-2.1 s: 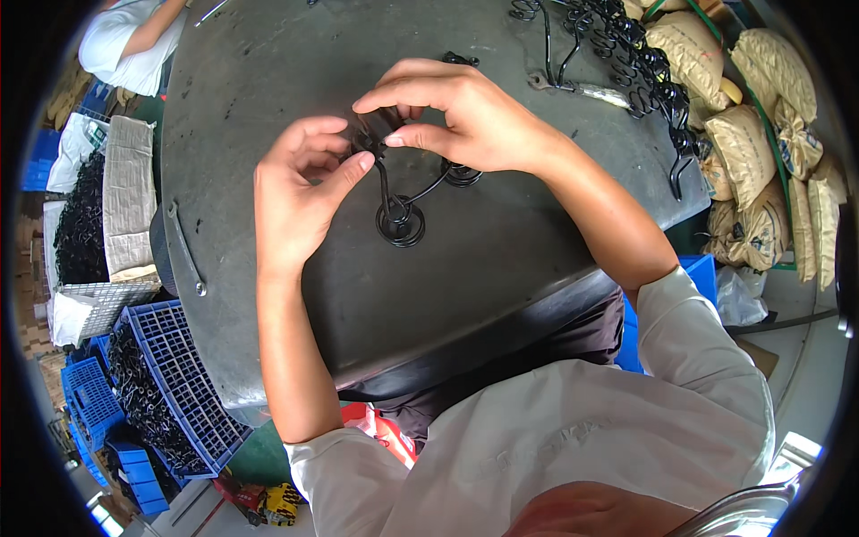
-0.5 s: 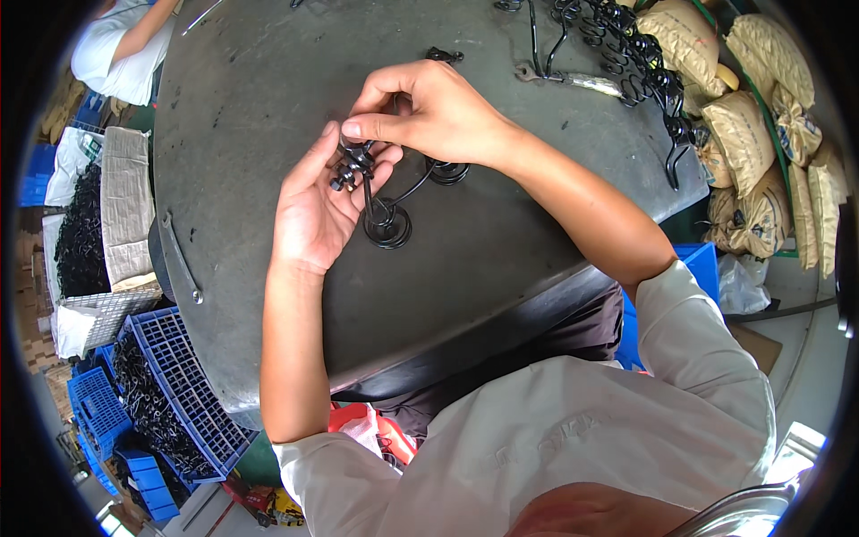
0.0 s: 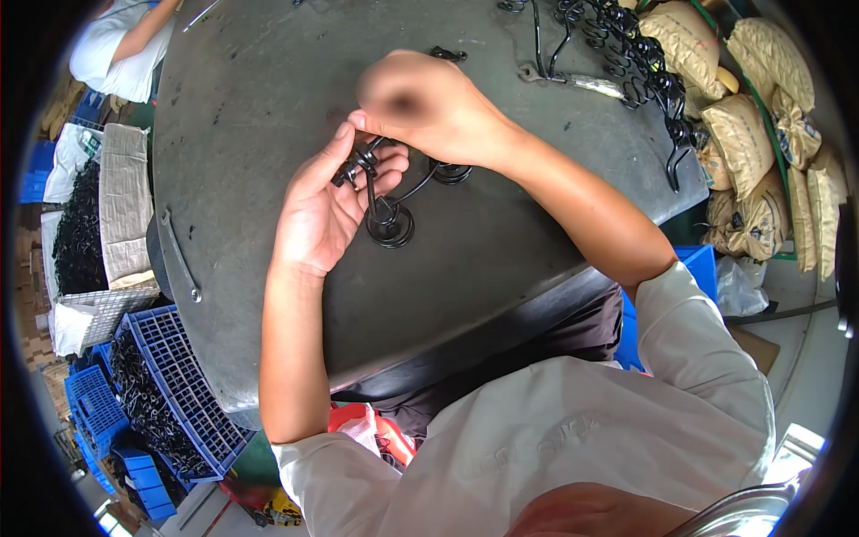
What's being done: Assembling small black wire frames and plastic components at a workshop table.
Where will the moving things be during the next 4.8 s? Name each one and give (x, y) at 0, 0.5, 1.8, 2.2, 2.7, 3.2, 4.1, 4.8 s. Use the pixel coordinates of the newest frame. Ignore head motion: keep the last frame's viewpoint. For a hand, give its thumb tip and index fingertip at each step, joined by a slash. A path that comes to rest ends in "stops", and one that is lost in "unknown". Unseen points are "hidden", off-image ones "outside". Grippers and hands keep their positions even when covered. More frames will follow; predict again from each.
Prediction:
black wire frame with two coil springs: (391, 188) (395, 180) (377, 180) (366, 179) stops
small black ring clamp: (439, 52) (439, 52) (439, 52) (447, 58) (391, 97) (375, 117) (371, 104) (393, 108)
left hand: (338, 125)/(380, 129) (343, 126)/(381, 134) (325, 132)/(344, 148) (316, 131)/(334, 150) (317, 133)/(334, 148) (319, 132)/(342, 144) stops
right hand: (360, 119)/(376, 113) (398, 124)/(393, 120) (457, 53)/(457, 40) (443, 68)/(437, 61) (397, 108)/(381, 99) (387, 126)/(368, 114) (380, 106)/(371, 101) (387, 104)/(383, 99)

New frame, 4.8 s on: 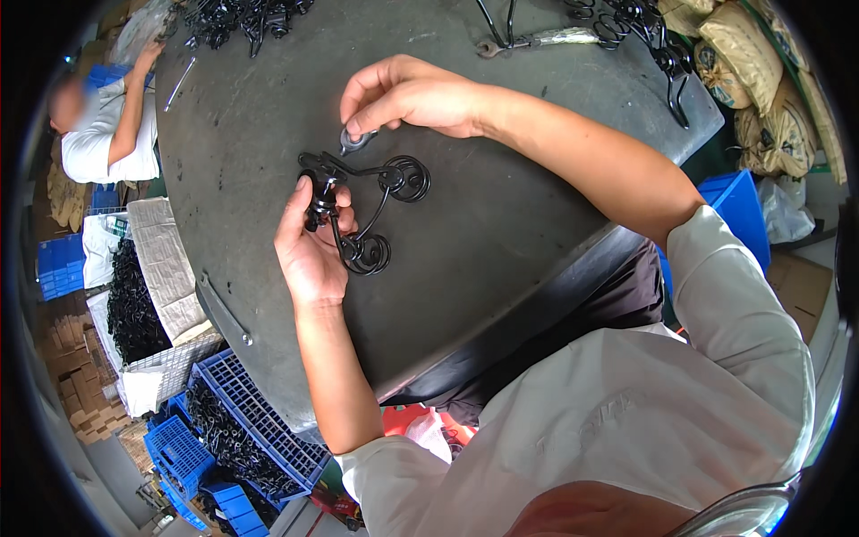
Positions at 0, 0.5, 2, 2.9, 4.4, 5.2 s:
small black ring clamp: (354, 138) (342, 158) (333, 169) (328, 173) (325, 180) (322, 179)
left hand: (301, 180)/(324, 178) (300, 181)/(323, 181) (290, 181)/(314, 183) (285, 184)/(309, 184) (297, 214)/(311, 226) (292, 211)/(307, 226)
right hand: (353, 134)/(349, 129) (344, 145)/(339, 142) (331, 158)/(338, 153) (324, 161)/(332, 155) (313, 172)/(315, 168) (311, 171)/(312, 166)

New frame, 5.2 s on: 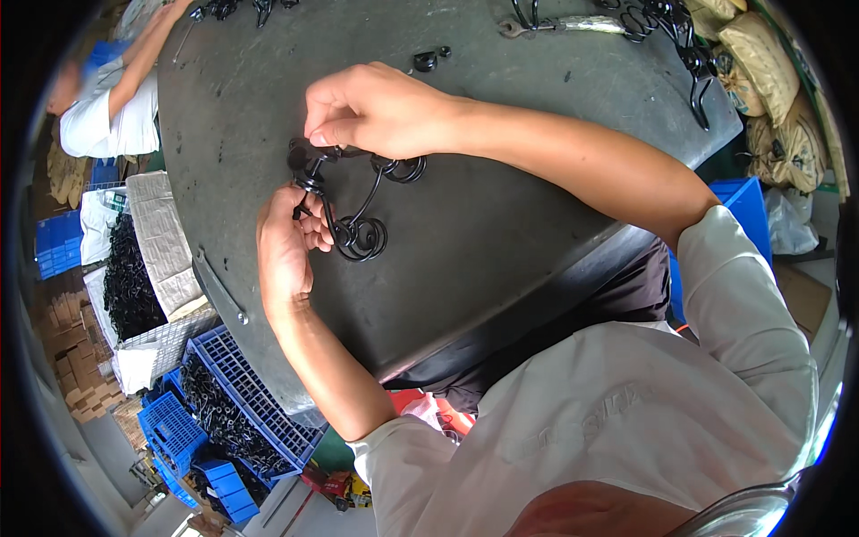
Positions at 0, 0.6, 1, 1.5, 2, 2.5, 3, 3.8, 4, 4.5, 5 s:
left hand: (295, 185)/(310, 201) (291, 183)/(307, 199) (288, 186)/(304, 199) (292, 166)/(313, 165) (281, 174)/(300, 168) (283, 176)/(311, 163) (286, 169)/(308, 169) (284, 159)/(324, 181) (287, 164)/(315, 170) (294, 169)/(307, 180) (285, 174)/(309, 178)

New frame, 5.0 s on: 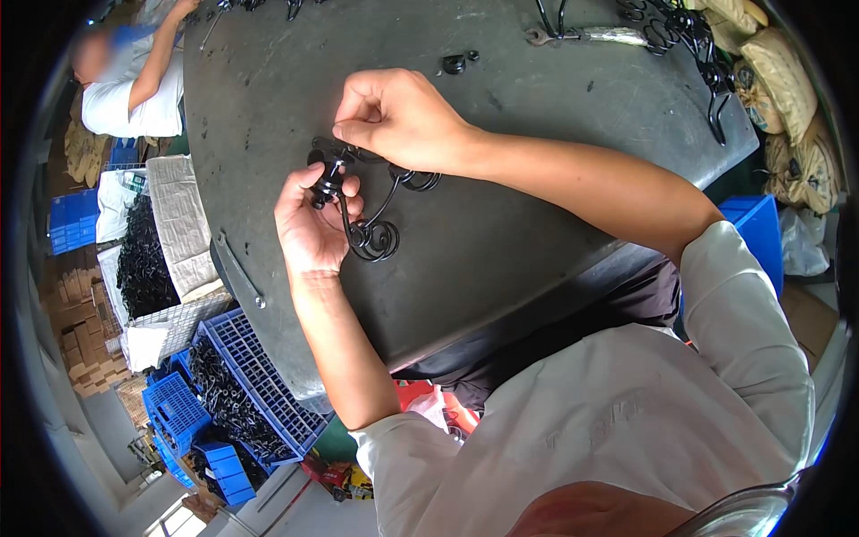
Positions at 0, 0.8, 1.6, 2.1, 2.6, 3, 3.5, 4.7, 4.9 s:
left hand: (313, 164)/(335, 170) (304, 159)/(333, 161) (306, 168)/(335, 171) (298, 172)/(331, 172) (303, 194)/(331, 193) (303, 198)/(323, 196) (295, 197)/(318, 195) (304, 201)/(310, 194) (301, 199)/(310, 192)
right hand: (341, 129)/(350, 126) (347, 133)/(356, 128) (344, 143)/(347, 140) stops

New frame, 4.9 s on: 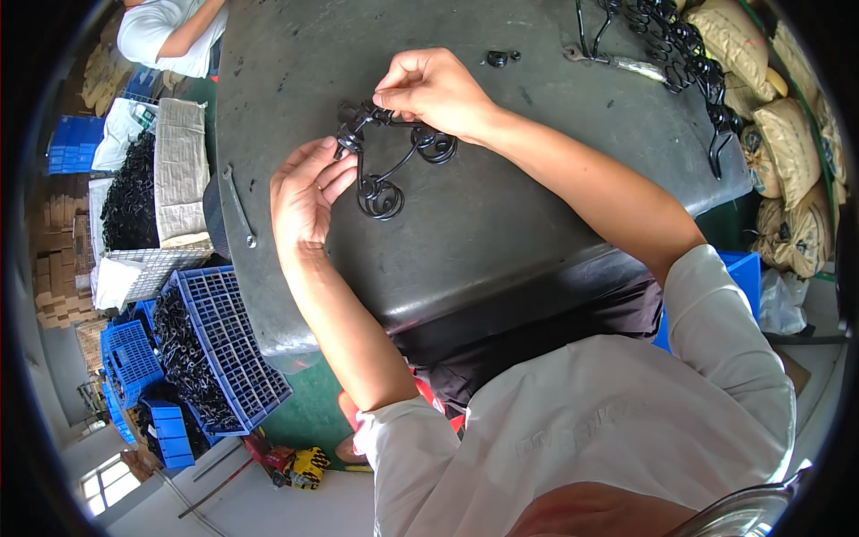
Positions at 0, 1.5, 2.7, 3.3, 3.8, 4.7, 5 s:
black wire frame with two coil springs: (387, 157) (382, 164) (375, 168) (375, 180) stops
small black ring clamp: hidden (369, 117) (361, 124) (367, 136) stops
left hand: (327, 142)/(335, 140) (339, 114)/(359, 124) (334, 121)/(345, 131) (336, 129)/(354, 137) (317, 142)/(338, 158) (314, 176)/(321, 172) (315, 177)/(320, 170)

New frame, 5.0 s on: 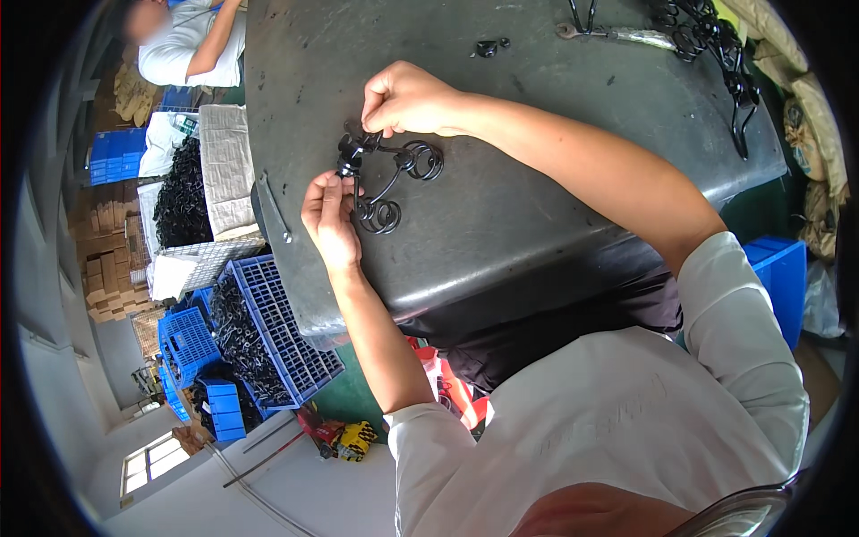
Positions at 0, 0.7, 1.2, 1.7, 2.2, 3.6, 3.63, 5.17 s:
small black ring clamp: (370, 140) (369, 141) (368, 141) (367, 143) (368, 142) (363, 129) (362, 130) (348, 142)
left hand: (334, 180)/(338, 172) (332, 172)/(344, 172) (329, 173)/(342, 172) (333, 172)/(347, 182) (334, 173)/(349, 190) stops
right hand: (367, 127)/(371, 125) (366, 129)/(371, 127) (366, 129)/(370, 127) (365, 131)/(368, 128) (363, 130)/(366, 128) (373, 144)/(376, 141) (372, 143)/(375, 139) (359, 131)/(359, 132)

